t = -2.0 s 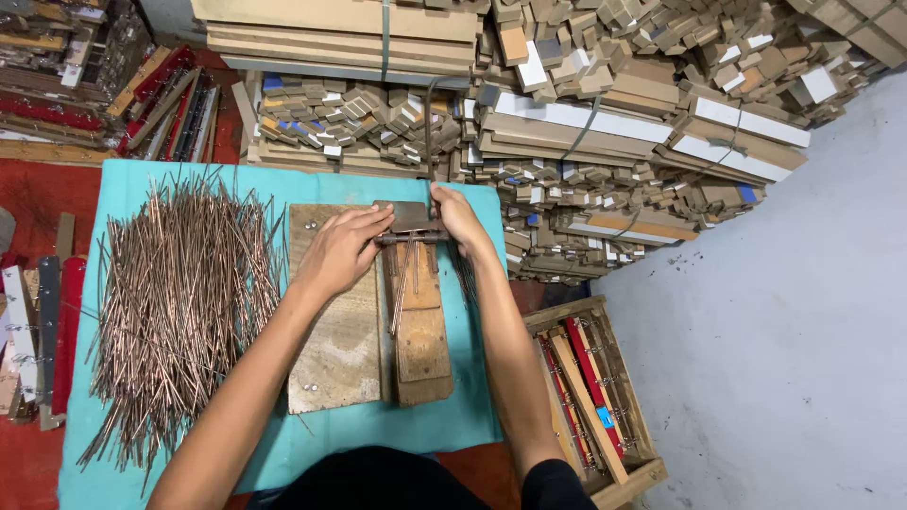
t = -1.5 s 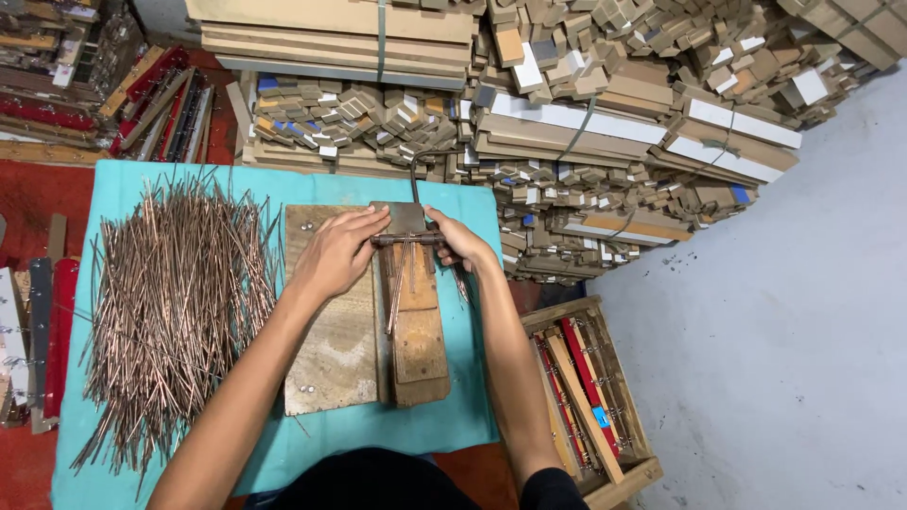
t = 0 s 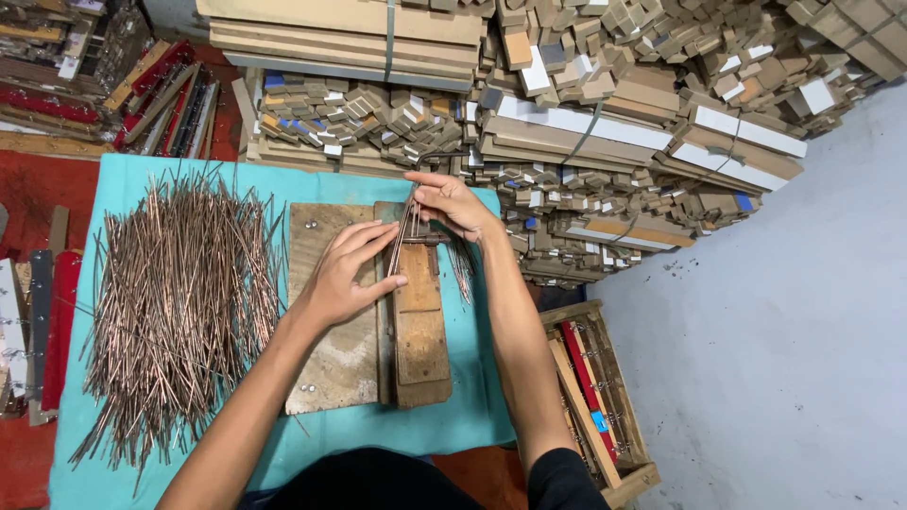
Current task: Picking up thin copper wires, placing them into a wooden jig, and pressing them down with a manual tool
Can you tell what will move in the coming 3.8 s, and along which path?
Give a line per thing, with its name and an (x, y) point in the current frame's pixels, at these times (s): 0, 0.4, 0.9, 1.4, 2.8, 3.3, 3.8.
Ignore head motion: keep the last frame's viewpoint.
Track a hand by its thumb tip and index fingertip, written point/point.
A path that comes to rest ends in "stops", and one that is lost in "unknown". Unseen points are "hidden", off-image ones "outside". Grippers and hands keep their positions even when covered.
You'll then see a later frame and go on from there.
small bunch of copper wires: (404, 232) (464, 153) (463, 256) (462, 262) hidden hidden hidden
left hand: (403, 281)/(399, 231) (384, 248)/(372, 208) (386, 258)/(378, 219) (343, 240)/(342, 211) (200, 236)/(175, 212) (191, 231)/(187, 213) (191, 226)/(188, 203)
right hand: (416, 196)/(406, 175) (507, 144)/(507, 131) (460, 235)/(457, 223) (452, 208)/(453, 202) (432, 213)/(429, 210) stops

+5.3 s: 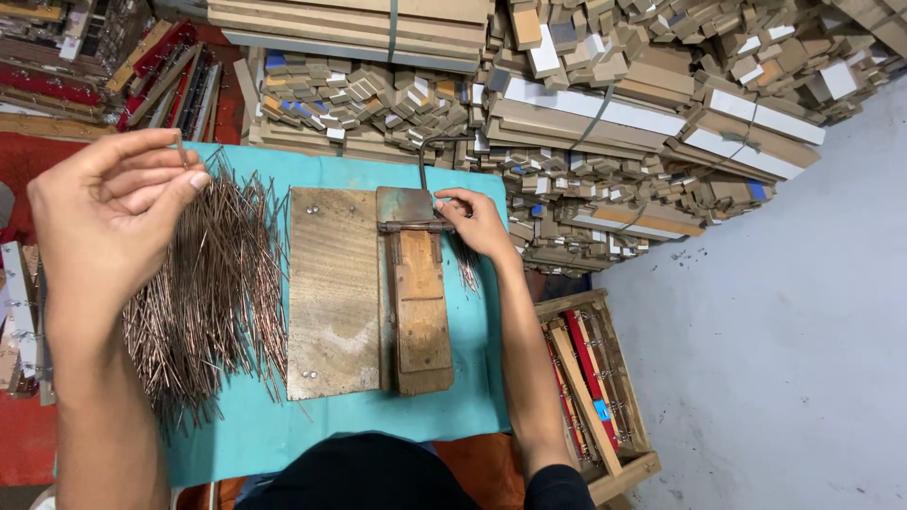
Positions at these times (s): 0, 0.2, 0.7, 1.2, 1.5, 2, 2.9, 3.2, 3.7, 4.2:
small bunch of copper wires: (187, 167) (185, 171) (282, 190) (340, 200) (348, 203) (356, 195) (349, 179) (344, 180) (344, 180) (324, 139)
left hand: (207, 176)/(178, 136) (202, 179)/(180, 145) (274, 177)/(264, 165) (338, 188)/(319, 122) (346, 209)/(355, 176) (356, 221)/(354, 196) (354, 209)/(360, 179) (344, 204)/(346, 163) (341, 203)/(345, 177) (334, 174)/(327, 130)

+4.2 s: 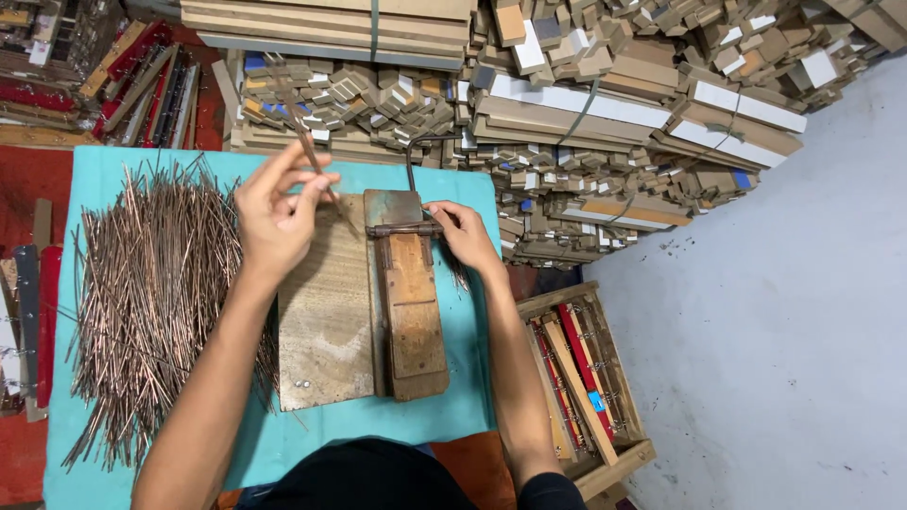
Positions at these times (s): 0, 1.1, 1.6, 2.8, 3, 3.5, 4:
bent metal jig lever: (410, 163) (410, 163) (410, 163) (409, 159) (408, 158) (414, 129) (422, 116)
small bunch of copper wires: (309, 146) (368, 168) (394, 186) (401, 211) stops
left hand: (320, 180)/(311, 137) (367, 166)/(352, 140) (401, 203)/(395, 171) (403, 217)/(402, 200) (404, 215)/(403, 199) (405, 217)/(404, 200) (378, 214)/(391, 201)
right hand: (432, 207)/(422, 207) (437, 208)/(423, 206) (436, 208)/(424, 206) (413, 180)/(422, 198) (415, 174)/(425, 195) (415, 172)/(423, 186) (417, 164)/(420, 183)

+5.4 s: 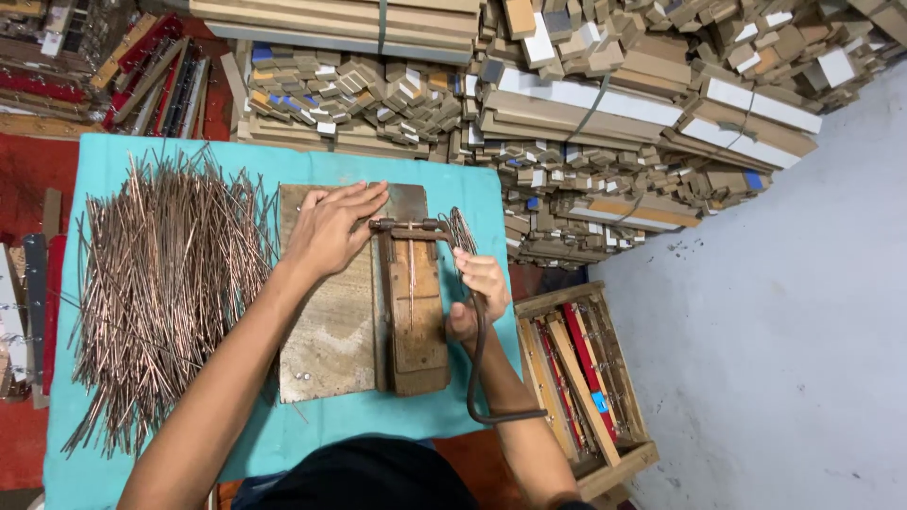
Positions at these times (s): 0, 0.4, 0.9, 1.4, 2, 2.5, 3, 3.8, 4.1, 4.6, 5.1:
bent metal jig lever: (479, 347) (487, 342) (468, 128) (455, 84) (428, 104) (412, 151) stops
small bunch of copper wires: (411, 262) (406, 265) (406, 265) (406, 265) (406, 265) (406, 265) (404, 255) (441, 162) (473, 184) (460, 242) (456, 245)
left hand: (377, 223)/(390, 201) (374, 227)/(389, 200) (376, 223)/(388, 199) (378, 223)/(386, 201) (379, 222)/(387, 199) (376, 223)/(386, 202) (371, 219)/(386, 196) (371, 222)/(386, 199) (370, 222)/(386, 201) (373, 221)/(386, 198) (310, 207)/(315, 185)
right hand: (453, 309)/(461, 281) (460, 259)/(463, 258) (468, 157)/(452, 163) (443, 153)/(436, 152) (434, 161)/(428, 179) (416, 181)/(426, 212) (414, 211)/(396, 200) (465, 134)/(469, 121) (501, 162)/(506, 146) (460, 211)/(462, 195) (449, 181)/(441, 183)

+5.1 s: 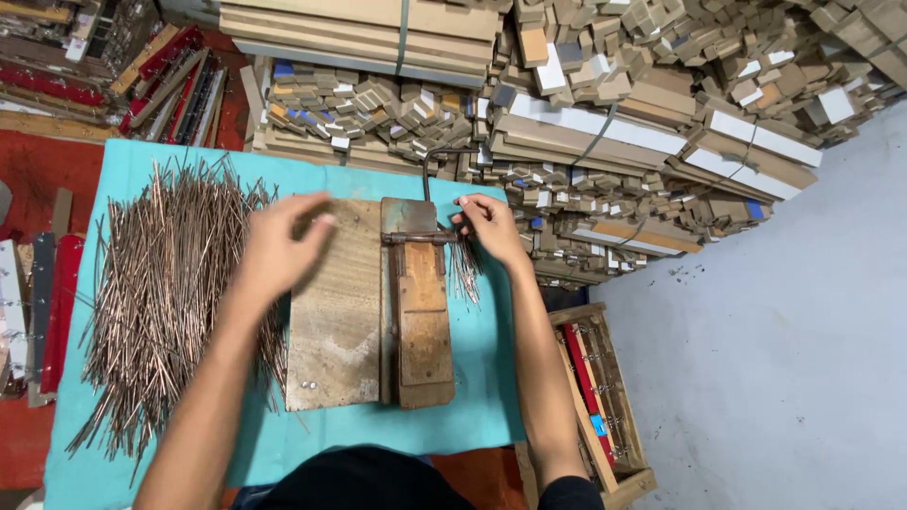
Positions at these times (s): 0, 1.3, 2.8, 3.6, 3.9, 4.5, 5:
small bunch of copper wires: hidden hidden (325, 190) (365, 194) (364, 196) (353, 185) (391, 144)
left hand: (327, 220)/(332, 199) (211, 255)/(214, 253) (331, 201)/(363, 203) (360, 227)/(372, 195) (362, 221)/(368, 190) (354, 205)/(359, 178) (397, 175)/(394, 143)
right hand: (460, 200)/(451, 202) (448, 216)/(438, 215) stops

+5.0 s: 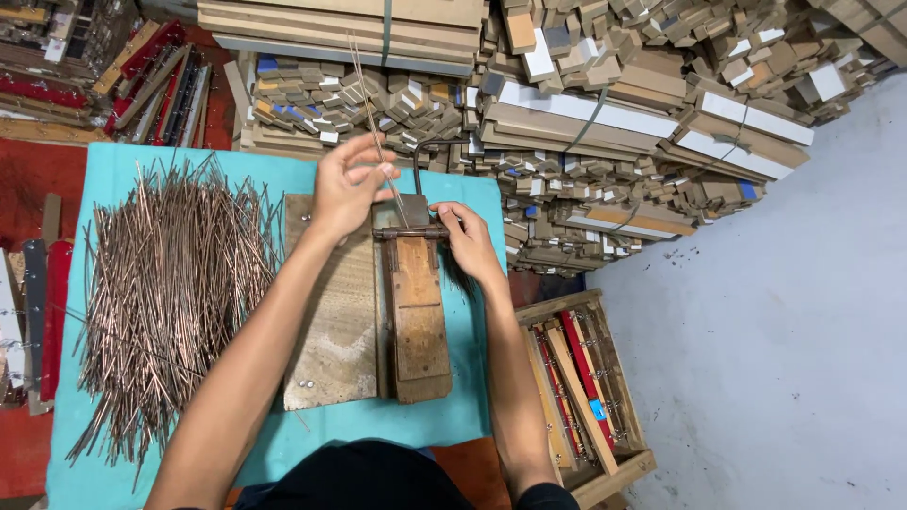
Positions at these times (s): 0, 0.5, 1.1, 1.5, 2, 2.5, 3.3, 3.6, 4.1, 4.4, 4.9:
bent metal jig lever: (417, 166) (417, 166) (417, 166) (417, 165) (422, 140) (426, 129) (511, 231) (508, 306) (480, 357) (485, 352) (502, 197)
small bunch of copper wires: (377, 139) (403, 179) (408, 213) (409, 219) (409, 221) (408, 220) (415, 263) (413, 270) stops
left hand: (385, 170)/(380, 138) (409, 209)/(407, 180) (406, 222)/(413, 204) (409, 213)/(413, 207) (414, 217)/(412, 207) (384, 202)/(399, 201) (370, 241)/(390, 215) stops
right hand: (443, 206)/(428, 208) (442, 206)/(427, 208) (438, 204)/(433, 213) (422, 189)/(427, 208) (421, 177)/(436, 186) (424, 175)/(431, 186) (482, 188)/(466, 184) (463, 250)/(468, 233) (448, 330)/(458, 302) (462, 298)/(460, 284) (476, 196)/(448, 192)

